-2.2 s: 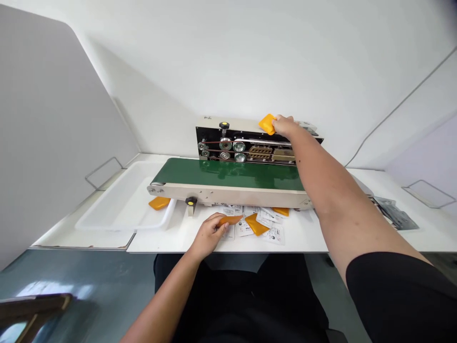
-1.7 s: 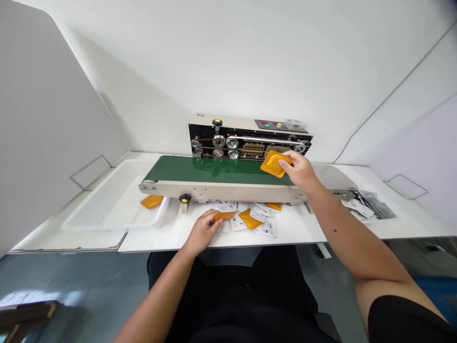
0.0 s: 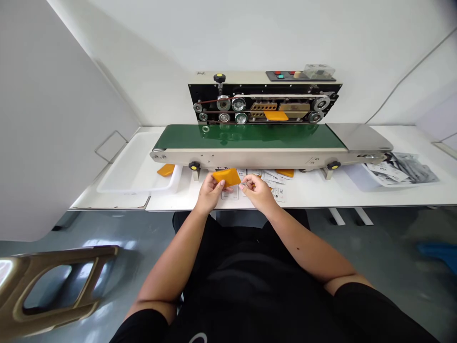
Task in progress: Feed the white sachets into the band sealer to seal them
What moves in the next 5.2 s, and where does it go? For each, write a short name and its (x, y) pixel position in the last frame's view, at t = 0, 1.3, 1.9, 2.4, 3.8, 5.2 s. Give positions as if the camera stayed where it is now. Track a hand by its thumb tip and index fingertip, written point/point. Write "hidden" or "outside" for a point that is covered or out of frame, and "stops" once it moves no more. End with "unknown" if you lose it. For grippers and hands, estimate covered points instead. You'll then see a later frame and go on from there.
orange sachet: (226, 176) (311, 116) (285, 118) (285, 118) (285, 118) hidden
white printed sachet: hidden hidden hidden (221, 178) (334, 115) (214, 114)
white printed sachet: hidden hidden hidden hidden (232, 186) (267, 168)
left hand: (225, 180)/(222, 178) (241, 204)/(245, 189) (238, 200)/(245, 190) (213, 178)/(217, 177) (238, 191)/(237, 183) (235, 193)/(234, 188)
right hand: (240, 187)/(240, 183) (317, 117)/(322, 116) (248, 196)/(244, 182) (246, 195)/(242, 182) (344, 112)/(336, 113) (267, 178)/(277, 155)

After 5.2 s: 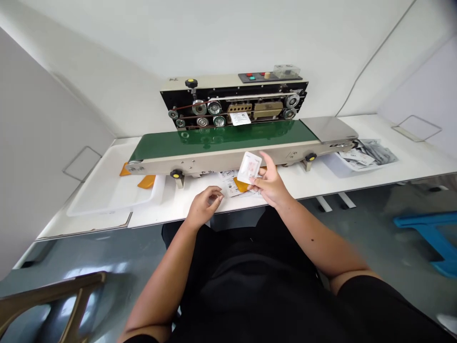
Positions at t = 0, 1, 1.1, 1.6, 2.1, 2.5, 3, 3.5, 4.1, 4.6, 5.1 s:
white printed sachet: (249, 168) (296, 110) (291, 112) (303, 112) (285, 112) stops
orange sachet: hidden hidden hidden hidden hidden hidden (240, 192) (261, 179) (327, 108) (299, 110) (309, 107)
white printed sachet: hidden hidden hidden hidden hidden (227, 194) (224, 186) (218, 186) (214, 187) stops
left hand: (222, 197)/(221, 191) (220, 194)/(221, 191) (221, 195)/(222, 192) (222, 195)/(223, 194) (222, 195)/(223, 194) (230, 202)/(228, 185) (219, 192)/(224, 187) (210, 188)/(214, 185) stops
right hand: (249, 178)/(258, 154) (306, 117)/(300, 114) (301, 119)/(294, 114) (311, 115)/(303, 112) (290, 131)/(285, 120) (233, 198)/(227, 184) (244, 184)/(238, 181) (263, 170)/(264, 170) (326, 116)/(325, 116) (307, 115)/(301, 114) (314, 116)/(310, 117)

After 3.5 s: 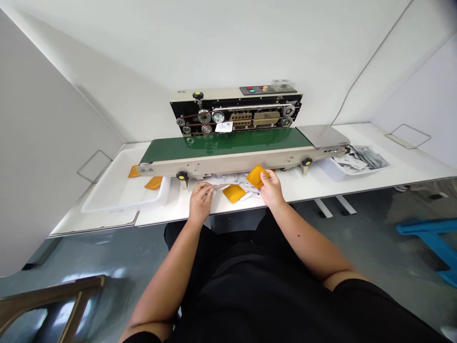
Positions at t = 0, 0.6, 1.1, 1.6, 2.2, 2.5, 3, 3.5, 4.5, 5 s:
orange sachet: (257, 176) (314, 118) (292, 119) (301, 117) (271, 117) stops
white printed sachet: (220, 187) (216, 188) (217, 187) (217, 187) (216, 189) (219, 186) (293, 130) (286, 119) (273, 120) (273, 120)
orange sachet: (234, 193) (234, 193) (234, 193) (234, 193) (234, 193) (234, 193) (236, 192) (224, 193) (232, 186) (258, 165)
left hand: (212, 188)/(216, 187) (210, 187)/(213, 188) (210, 188)/(212, 187) (211, 189)/(214, 188) (209, 188)/(212, 189) (210, 190)/(213, 199) (234, 214)/(236, 193) (216, 192)/(221, 195) (221, 183)/(223, 188) (241, 191)/(240, 187)
right hand: (261, 172)/(262, 173) (318, 124)/(318, 124) (302, 123)/(297, 123) (308, 124)/(304, 125) (271, 153)/(264, 148) (230, 194)/(226, 181) (297, 138)/(297, 132) (290, 126)/(292, 121) (244, 196)/(241, 183) (267, 166)/(265, 164)

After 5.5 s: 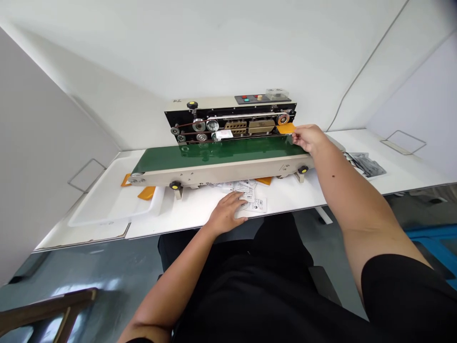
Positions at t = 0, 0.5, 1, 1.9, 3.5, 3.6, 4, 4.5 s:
orange sachet: (286, 129) (138, 156) (138, 156) (138, 156) (138, 156) (138, 156) hidden hidden
white printed sachet: hidden (249, 197) (242, 194) (200, 139) stops
white printed sachet: hidden hidden hidden (255, 204) (255, 204) (254, 205) (250, 210) (237, 196)
left hand: (245, 220)/(247, 203) (237, 206)/(242, 203) (233, 199)/(232, 192) (249, 220)/(250, 203) (248, 226)/(250, 202) (249, 229)/(254, 205) (242, 212)/(246, 209) (228, 197)/(227, 199)
right hand: (290, 132)/(294, 129) (255, 195)/(251, 187) (247, 190)/(246, 191) (261, 183)/(261, 169) unknown

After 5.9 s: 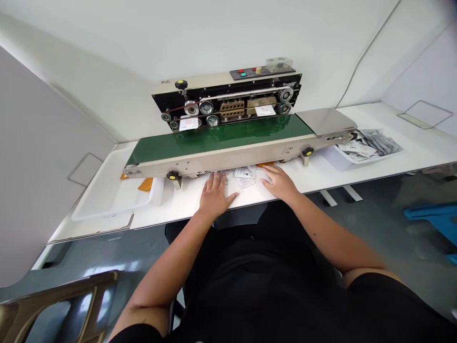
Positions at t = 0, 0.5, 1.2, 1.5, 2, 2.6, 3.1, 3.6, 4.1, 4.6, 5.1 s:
white printed sachet: hidden hidden hidden hidden (231, 175) (242, 153) (289, 108) (261, 115) stops
white printed sachet: hidden hidden hidden hidden hidden (215, 175) (215, 173) (217, 176) (229, 165) (281, 108) (276, 106)
orange sachet: (266, 166) (260, 168) (251, 172) (254, 181) (255, 179) stops
white printed sachet: hidden hidden (256, 196) (257, 197) (245, 200) stops
left hand: (236, 192)/(225, 174) (237, 178)/(226, 168) (236, 195)/(235, 179) (234, 191)/(234, 181) (218, 178)/(219, 172) (211, 176)/(213, 174) (213, 176)/(215, 174) (218, 178)/(221, 171) (224, 181)/(226, 171) (224, 182)/(227, 175) (223, 180)/(226, 175)
right hand: (261, 179)/(259, 170) (245, 168)/(249, 160) (248, 183)/(239, 178) (250, 185)/(243, 179) (242, 191)/(238, 182) (248, 157)/(250, 152) (291, 108)/(297, 106) (236, 168)/(232, 160) (246, 157)/(250, 158) (312, 104)/(313, 104) (300, 110)/(298, 107)

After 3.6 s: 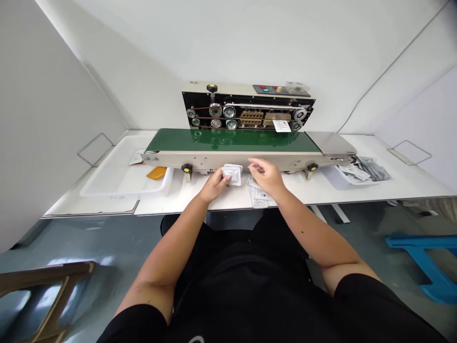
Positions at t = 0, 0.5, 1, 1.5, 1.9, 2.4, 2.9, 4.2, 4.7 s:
white printed sachet: (232, 173) (255, 162) (330, 118) (313, 118) (180, 134) stops
white printed sachet: (232, 177) (235, 179) (236, 179) (235, 178) (235, 179) (238, 181) (320, 120) (282, 125) (282, 125)
orange sachet: (265, 181) (265, 181) (265, 181) (265, 181) (265, 181) (265, 181) (265, 181) (263, 182) (244, 185)
white printed sachet: hidden hidden hidden hidden hidden hidden (253, 183) (253, 184) (238, 190)
left hand: (231, 175)/(233, 170) (236, 180)/(237, 172) (236, 180)/(237, 175) (235, 178)/(236, 175) (235, 178)/(235, 175) (237, 183)/(233, 181) (236, 183)/(235, 180) (238, 185)/(238, 183) (241, 194)/(243, 178)
right hand: (250, 169)/(246, 161) (261, 161)/(263, 163) (324, 125)/(325, 125) (311, 128)/(310, 125) (303, 131)/(296, 128) (243, 180)/(240, 178) (331, 123)/(329, 124) (257, 191)/(259, 179) (246, 192)/(238, 180)

